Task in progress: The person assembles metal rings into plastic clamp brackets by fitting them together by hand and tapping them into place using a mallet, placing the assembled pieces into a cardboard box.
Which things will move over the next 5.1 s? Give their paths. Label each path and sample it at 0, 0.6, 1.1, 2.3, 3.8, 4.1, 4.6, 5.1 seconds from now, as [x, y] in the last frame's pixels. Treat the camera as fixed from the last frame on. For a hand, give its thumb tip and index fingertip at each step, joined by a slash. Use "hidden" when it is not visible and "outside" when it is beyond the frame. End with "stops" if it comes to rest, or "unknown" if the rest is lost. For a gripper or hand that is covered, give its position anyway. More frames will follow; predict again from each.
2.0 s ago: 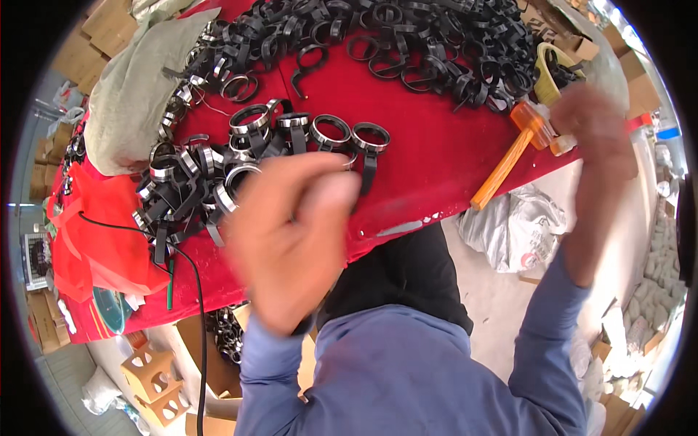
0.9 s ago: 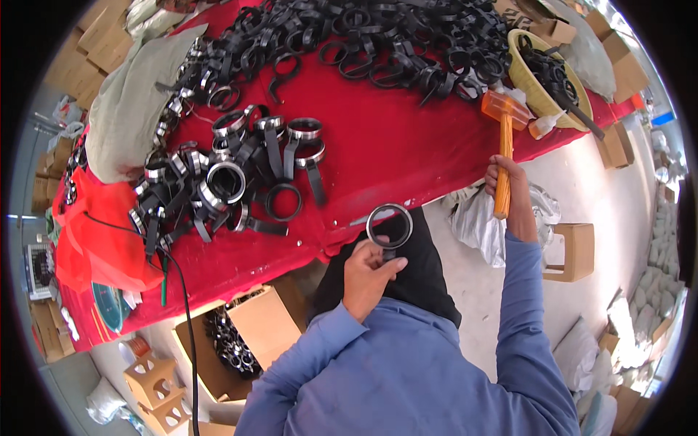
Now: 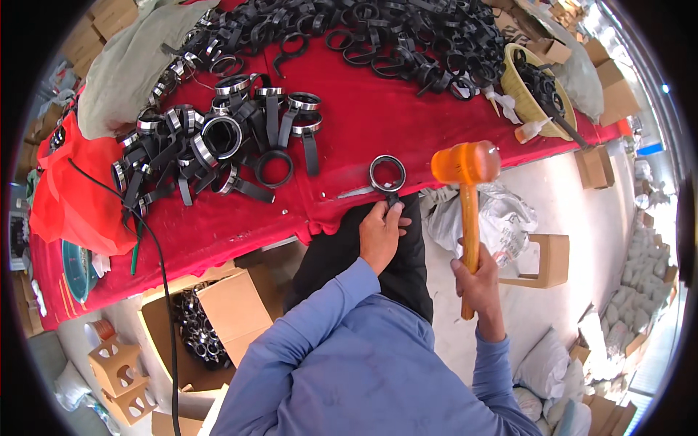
orange mallet with wooden handle: [468, 194] [447, 199] [412, 195] [468, 157] [485, 168] [478, 170] [443, 167] [430, 168]
black clamp bracket with metal ring: [387, 177] [393, 176] [395, 200] [394, 179] [393, 193] [387, 208] [259, 281] hidden
left hand: [398, 203]/[401, 211] [402, 204]/[399, 211] [401, 205]/[396, 211] [398, 207]/[394, 217] [393, 220]/[391, 215] [386, 232]/[386, 215] [264, 311]/[264, 304] [244, 313]/[236, 309]
right hand: [453, 262]/[460, 246] [448, 266]/[451, 252] [438, 260]/[447, 248] [457, 237]/[461, 229] [441, 249]/[448, 242] [440, 247]/[446, 240] [420, 243]/[425, 234] [412, 241]/[416, 233]

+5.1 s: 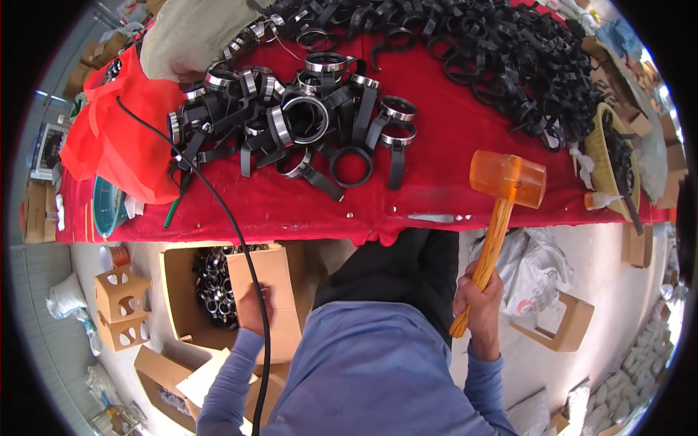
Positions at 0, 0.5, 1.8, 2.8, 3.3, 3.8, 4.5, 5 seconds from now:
orange mallet with wooden handle: [501, 209] [506, 225] [490, 244] [463, 208] [487, 251] [525, 246] [533, 168] [503, 186]
black clamp bracket with metal ring: [398, 138] [397, 136] [448, 206] [451, 215] [447, 204] [455, 207] [445, 225] [412, 249]
left hand: [269, 293]/[261, 287] [411, 172]/[395, 168] [446, 243]/[438, 246] [448, 245]/[436, 247] [446, 242]/[435, 243] [444, 243]/[436, 243] [435, 256]/[434, 244] [414, 275]/[421, 251]
right hand: [462, 279]/[469, 272] [463, 292]/[470, 284] [464, 309]/[471, 305] [503, 276]/[512, 266] [482, 305]/[490, 300] [475, 292]/[480, 291] [508, 259]/[514, 251] [475, 264]/[483, 257]

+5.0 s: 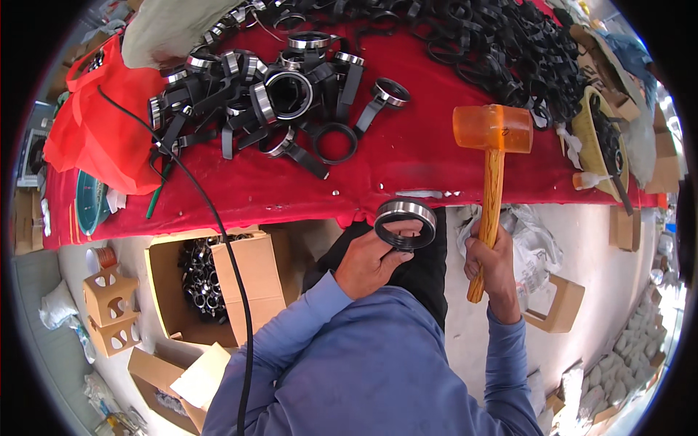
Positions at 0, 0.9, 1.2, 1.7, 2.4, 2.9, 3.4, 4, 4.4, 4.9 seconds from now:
orange mallet with wooden handle: [494, 163] [465, 120] [466, 119] [481, 124] [477, 219] [481, 204] [546, 228] [500, 169] [486, 127] [476, 137]
black clamp bracket with metal ring: [389, 96] [389, 96] [392, 96] [412, 179] [434, 182] [435, 186] [440, 183] [434, 185] [438, 185] [441, 184]
left hand: [406, 254]/[413, 228] [351, 184]/[336, 162] [380, 121]/[360, 116] [418, 214]/[418, 217] [439, 219]/[428, 224] stops
right hand: [469, 242]/[476, 235] [449, 171]/[453, 169] [448, 170]/[452, 170] [460, 170]/[461, 169] [463, 281]/[476, 278] [478, 271]/[488, 264] [482, 278]/[490, 278] [495, 255]/[502, 247] [507, 223]/[515, 212] [507, 240]/[515, 225]

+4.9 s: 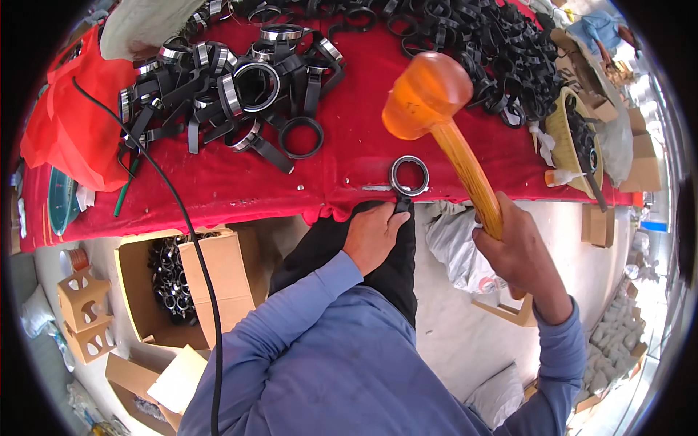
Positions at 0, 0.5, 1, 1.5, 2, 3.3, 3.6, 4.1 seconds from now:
orange mallet with wooden handle: [446, 131] [457, 174] [469, 174] [501, 213] [483, 218] [501, 207] [425, 181] [476, 129]
black clamp bracket with metal ring: [409, 179] [410, 185] [405, 186] [396, 182] [397, 197] [410, 177] [416, 180] [385, 230]
left hand: [406, 215]/[391, 221] [412, 219]/[399, 224] [400, 220]/[387, 224] [396, 217]/[397, 217] [406, 238]/[413, 228] [412, 213]/[404, 218] [416, 214]/[404, 220] [367, 264]/[356, 248]
right hand: [478, 234]/[485, 219] [474, 251]/[477, 239] [475, 256]/[478, 249] [456, 282]/[464, 278] [440, 287]/[447, 283] [450, 262]/[458, 261] [467, 252]/[474, 242] [455, 207]/[463, 201]

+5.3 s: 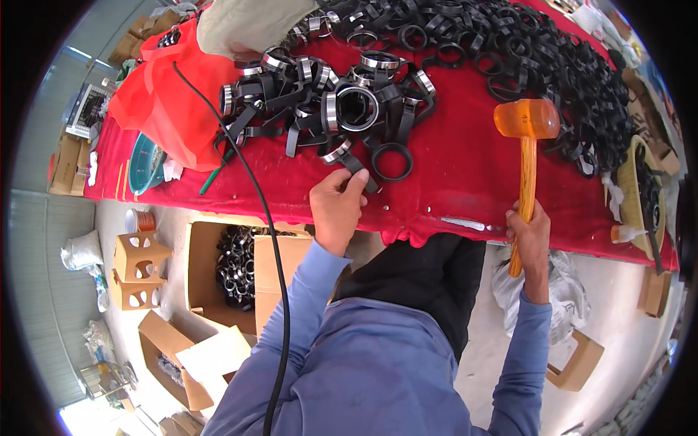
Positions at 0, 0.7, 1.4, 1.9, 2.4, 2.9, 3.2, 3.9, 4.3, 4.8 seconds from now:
orange mallet with wooden handle: [528, 153] [561, 224] [563, 250] [554, 190] [511, 224] [529, 270] [540, 252] [575, 202] [550, 151] [522, 143]
black clamp bracket with metal ring: [339, 153] [491, 213] [498, 218] [505, 218] [499, 226] [506, 219] [501, 219] [499, 233] [468, 254] [250, 263]
left hand: [361, 173]/[360, 185] [488, 256]/[486, 252] [492, 257]/[485, 255] [494, 255]/[486, 255] [492, 254]/[483, 254] [494, 256]/[487, 254] [494, 256]/[485, 255] [485, 262]/[479, 258] [458, 279]/[472, 268] [252, 290]/[248, 284]
right hand: [511, 210]/[515, 207] [521, 271]/[528, 273] [522, 315]/[528, 312] [552, 272]/[560, 264] [532, 297]/[541, 288] [505, 315]/[511, 314] [511, 311]/[516, 308] [543, 279]/[549, 273] [521, 210]/[526, 204] [503, 201]/[509, 197]

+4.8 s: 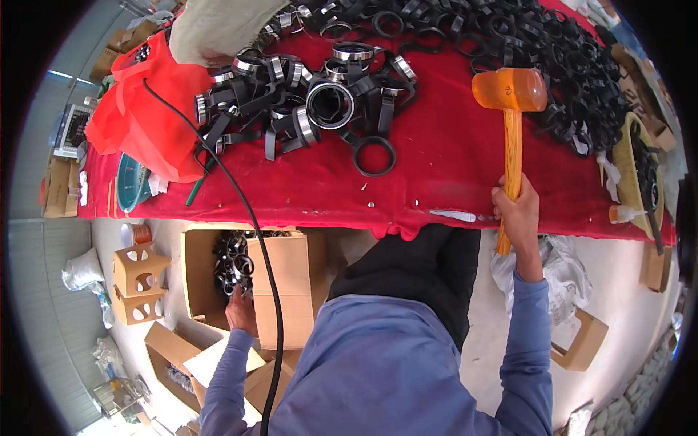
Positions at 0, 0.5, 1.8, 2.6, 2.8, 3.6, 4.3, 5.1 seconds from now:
orange mallet with wooden handle: [511, 125] [511, 123] [511, 124] [535, 252] [537, 243] [539, 249] [530, 186] [512, 232]
black clamp bracket with metal ring: [374, 156] [374, 156] [423, 145] [480, 202] [479, 203] [484, 204] [488, 205] [480, 219]
left hand: [248, 295]/[244, 289] [331, 158]/[347, 133] [411, 192]/[405, 195] [474, 241]/[476, 238] [475, 239]/[476, 236] [474, 240]/[474, 239] [478, 244]/[472, 244] [478, 241]/[464, 245]
right hand: [495, 187]/[501, 182] [496, 184]/[500, 179] [493, 182]/[499, 176] [498, 307]/[506, 303] [504, 306]/[512, 302] [494, 308]/[501, 305] [543, 272]/[551, 259] [514, 298]/[523, 291]

